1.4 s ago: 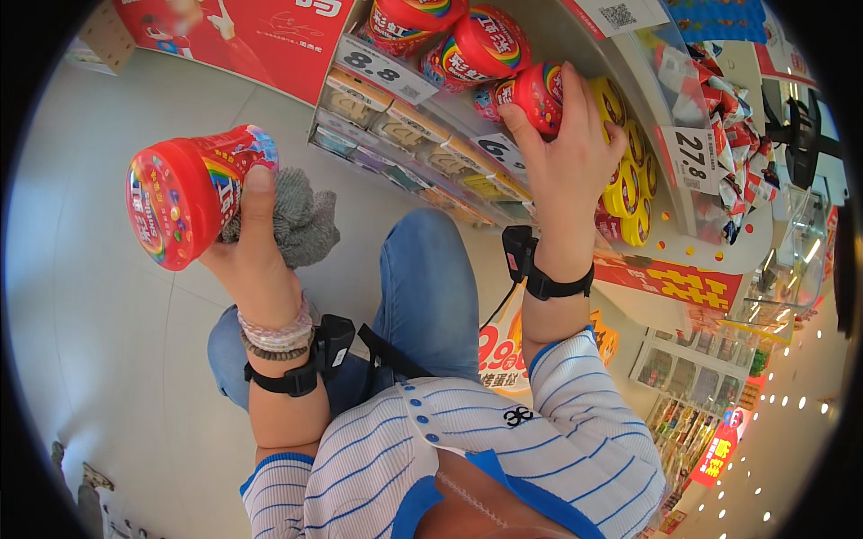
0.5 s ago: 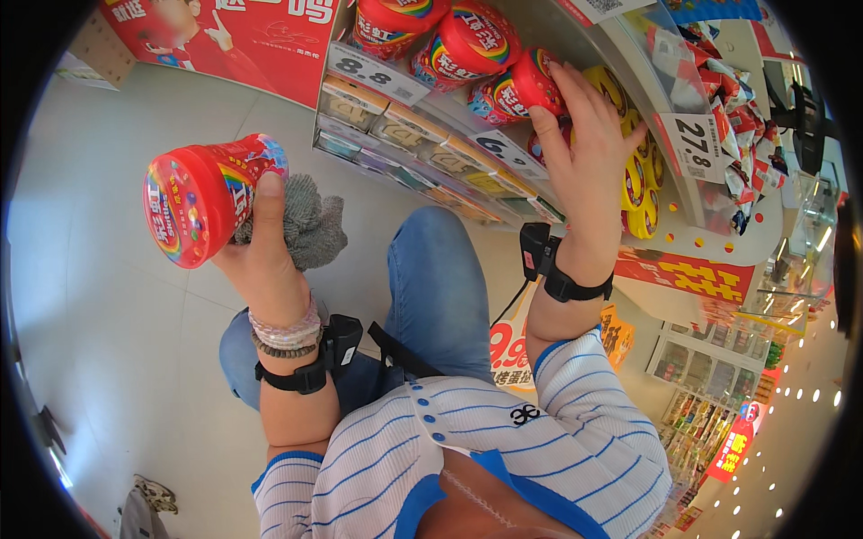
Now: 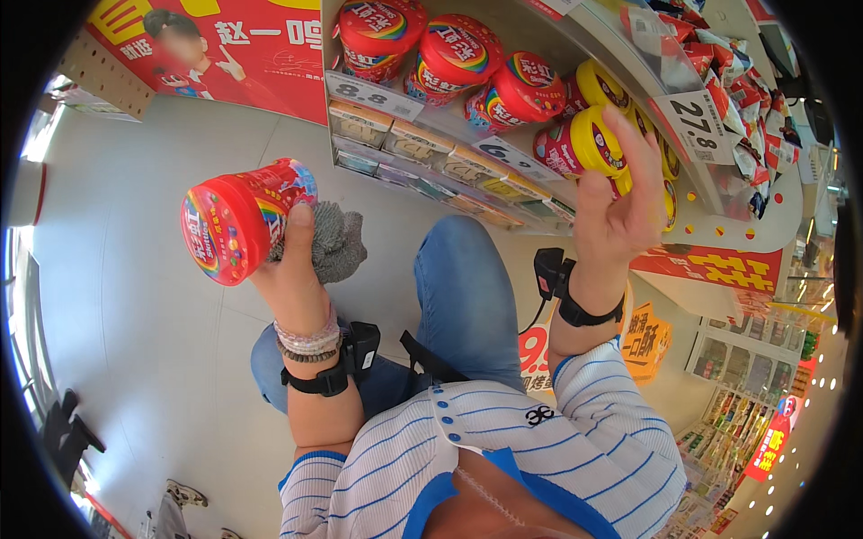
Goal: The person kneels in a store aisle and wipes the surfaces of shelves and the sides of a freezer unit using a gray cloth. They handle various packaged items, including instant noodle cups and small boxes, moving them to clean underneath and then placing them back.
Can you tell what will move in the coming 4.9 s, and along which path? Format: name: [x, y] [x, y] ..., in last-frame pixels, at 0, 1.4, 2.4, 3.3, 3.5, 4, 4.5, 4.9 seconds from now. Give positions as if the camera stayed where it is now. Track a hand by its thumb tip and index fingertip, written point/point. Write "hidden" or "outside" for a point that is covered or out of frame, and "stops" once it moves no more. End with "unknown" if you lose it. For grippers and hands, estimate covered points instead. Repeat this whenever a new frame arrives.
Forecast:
gray cloth: [332, 241] [376, 157] [392, 126] [401, 134] [404, 128] [314, 127] [318, 111] [317, 111]
red Skittles tub: [247, 217] [561, 306] [558, 314] [604, 357] [628, 261] [563, 118] [535, 91] [519, 95]
red Skittles tub: [518, 92] [530, 91] [536, 93] [536, 84] [549, 79] [536, 49] stops
left hand: [310, 203]/[270, 181] [499, 127]/[514, 75] [512, 129]/[535, 89] [513, 111]/[530, 74] [521, 109]/[545, 58] [447, 107]/[475, 47] [444, 91]/[472, 47] [442, 90]/[473, 45]
right hand: [578, 161]/[614, 117] [531, 339]/[575, 273] [516, 333]/[601, 309] [564, 394]/[654, 351] [592, 293]/[682, 256] [527, 138]/[609, 103] [514, 111]/[586, 75] [507, 124]/[556, 78]

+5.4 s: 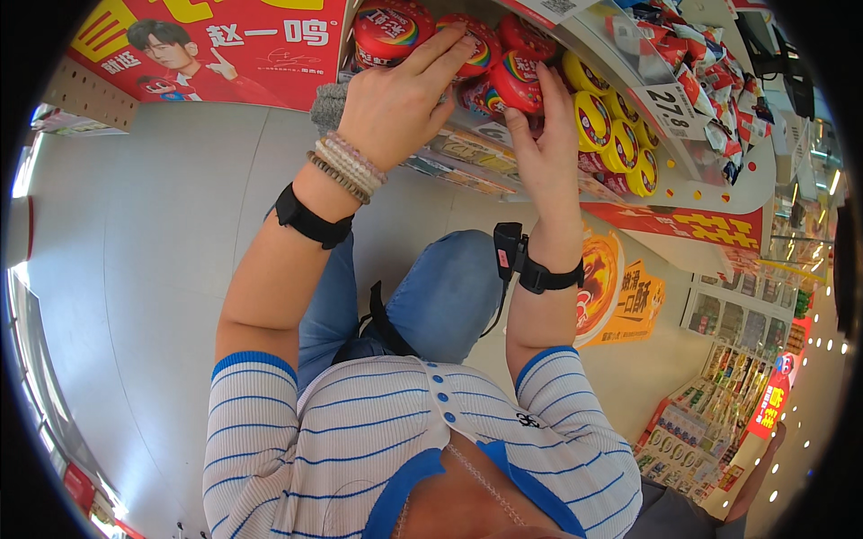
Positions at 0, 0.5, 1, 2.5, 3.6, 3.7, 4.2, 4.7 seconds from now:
gray cloth: [329, 106] [329, 98] [407, 190] [421, 197] [402, 197] stops
left hand: [443, 85]/[472, 43] [436, 100]/[475, 62] [420, 172]/[416, 127] [509, 186]/[526, 117] [462, 69]/[474, 20] [462, 73]/[474, 24] [467, 82]/[480, 30] [512, 103]/[551, 58]
right hand: [512, 107]/[541, 64] [542, 123]/[574, 91] [396, 211]/[401, 166] [420, 217]/[433, 207] [408, 214]/[421, 213] [406, 214]/[419, 214] stops

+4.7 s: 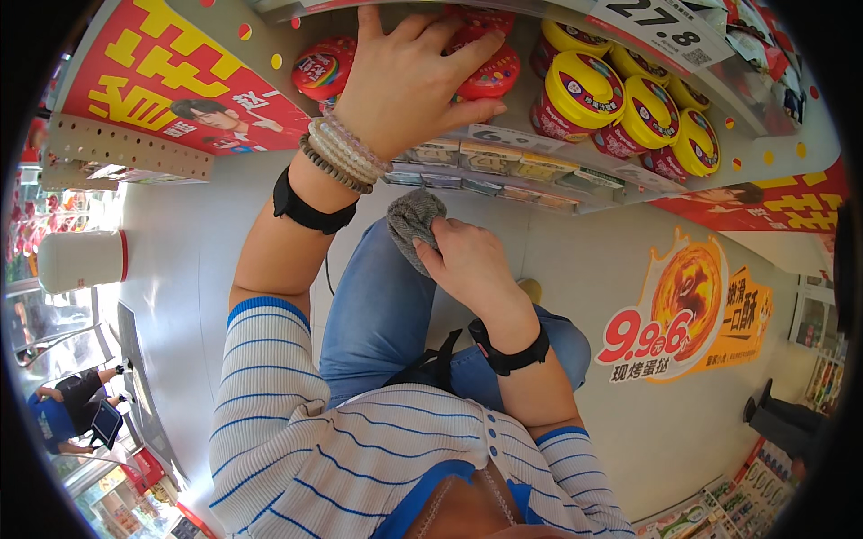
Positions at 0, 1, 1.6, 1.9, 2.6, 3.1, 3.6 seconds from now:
gray cloth: [415, 224] [434, 207] [435, 184] [365, 182] [523, 155] [638, 187] [456, 214]
left hand: [485, 97]/[500, 29] [385, 170]/[377, 142] [392, 215]/[405, 165] [340, 178]/[324, 165] [535, 178]/[529, 164] [637, 214]/[645, 201] [434, 216]/[431, 196]
right hand: [419, 242]/[441, 240] [453, 231]/[465, 207] [435, 224]/[456, 198] [424, 238]/[439, 189] [433, 266]/[447, 243] [495, 291]/[511, 264] [556, 259]/[559, 239]

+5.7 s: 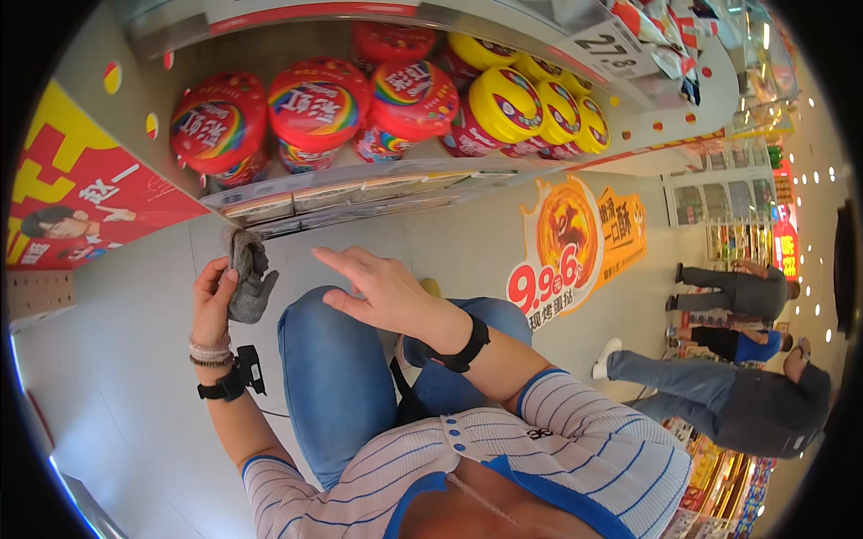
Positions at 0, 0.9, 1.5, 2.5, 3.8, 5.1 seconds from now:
gray cloth: [247, 275] [497, 283] [458, 246] [432, 278] [437, 255] [362, 277]
green toy box: [498, 186] [498, 186] [498, 186] [478, 172] [453, 275] [389, 262]
left hand: [240, 268]/[243, 258] [390, 275]/[399, 266] [444, 294]/[454, 225] [424, 285]/[431, 256] [431, 300]/[456, 269] [354, 271]/[354, 258]
right hand: [332, 301]/[324, 250] [500, 306]/[496, 276] [461, 277]/[463, 251] [486, 187]/[496, 147] [445, 280]/[453, 257] [396, 275]/[401, 248]

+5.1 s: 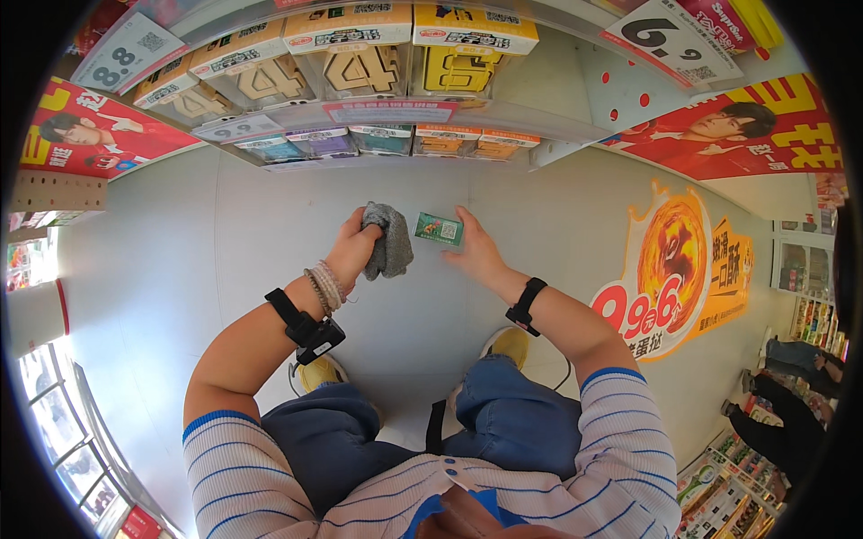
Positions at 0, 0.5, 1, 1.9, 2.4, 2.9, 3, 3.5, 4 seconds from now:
gray cloth: [387, 240] [396, 233] [378, 218] [434, 243] [377, 186] [350, 230] [352, 232] [353, 223] [370, 208]
yellow number 6 toy box: [467, 51] [467, 51] [547, 154] [480, 199] [449, 220] [502, 221] [504, 211] [489, 228] [489, 228]
left hand: [375, 229]/[384, 213] [383, 228]/[396, 203] [381, 238]/[384, 195] [431, 301]/[483, 287] [357, 181]/[388, 149] [342, 210]/[362, 201] [341, 214]/[357, 204] [341, 208]/[354, 194] [357, 194]/[371, 174]
right hand: [444, 249]/[457, 214] [484, 94]/[533, 36] [531, 164]/[611, 143] [455, 253]/[455, 208] [497, 245]/[488, 175] [508, 232]/[520, 202] [504, 226]/[523, 203] [523, 245]/[545, 221] [401, 82]/[442, 16]

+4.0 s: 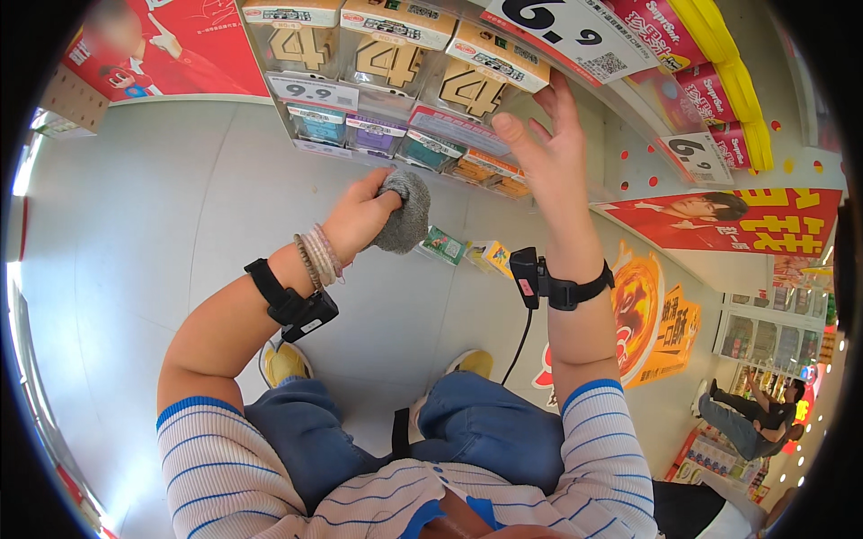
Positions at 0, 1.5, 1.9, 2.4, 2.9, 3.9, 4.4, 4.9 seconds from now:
gray cloth: [403, 212] [384, 274] [350, 222] [304, 238] [307, 226] [272, 137] [341, 204] [319, 265]
tan number 4 toy box: [483, 75] [471, 223] [439, 253] [387, 276] [361, 267] stops
tan number 4 toy box: [391, 49] [391, 49] [391, 49] [391, 49] [391, 49] [361, 201] [418, 230] [370, 202]
left hand: [397, 195]/[409, 181] [421, 207]/[450, 221] [362, 181]/[386, 196] [318, 193]/[323, 220] [318, 189]/[324, 214] [304, 182]/[292, 122] [319, 245]/[340, 188] [323, 167]/[373, 187]
right hand: [497, 114]/[540, 73] [508, 238]/[495, 191] [451, 275]/[460, 227] [396, 294]/[402, 262] [461, 147]/[494, 110] [388, 222]/[368, 199] [390, 238]/[397, 175] [397, 210]/[404, 163]

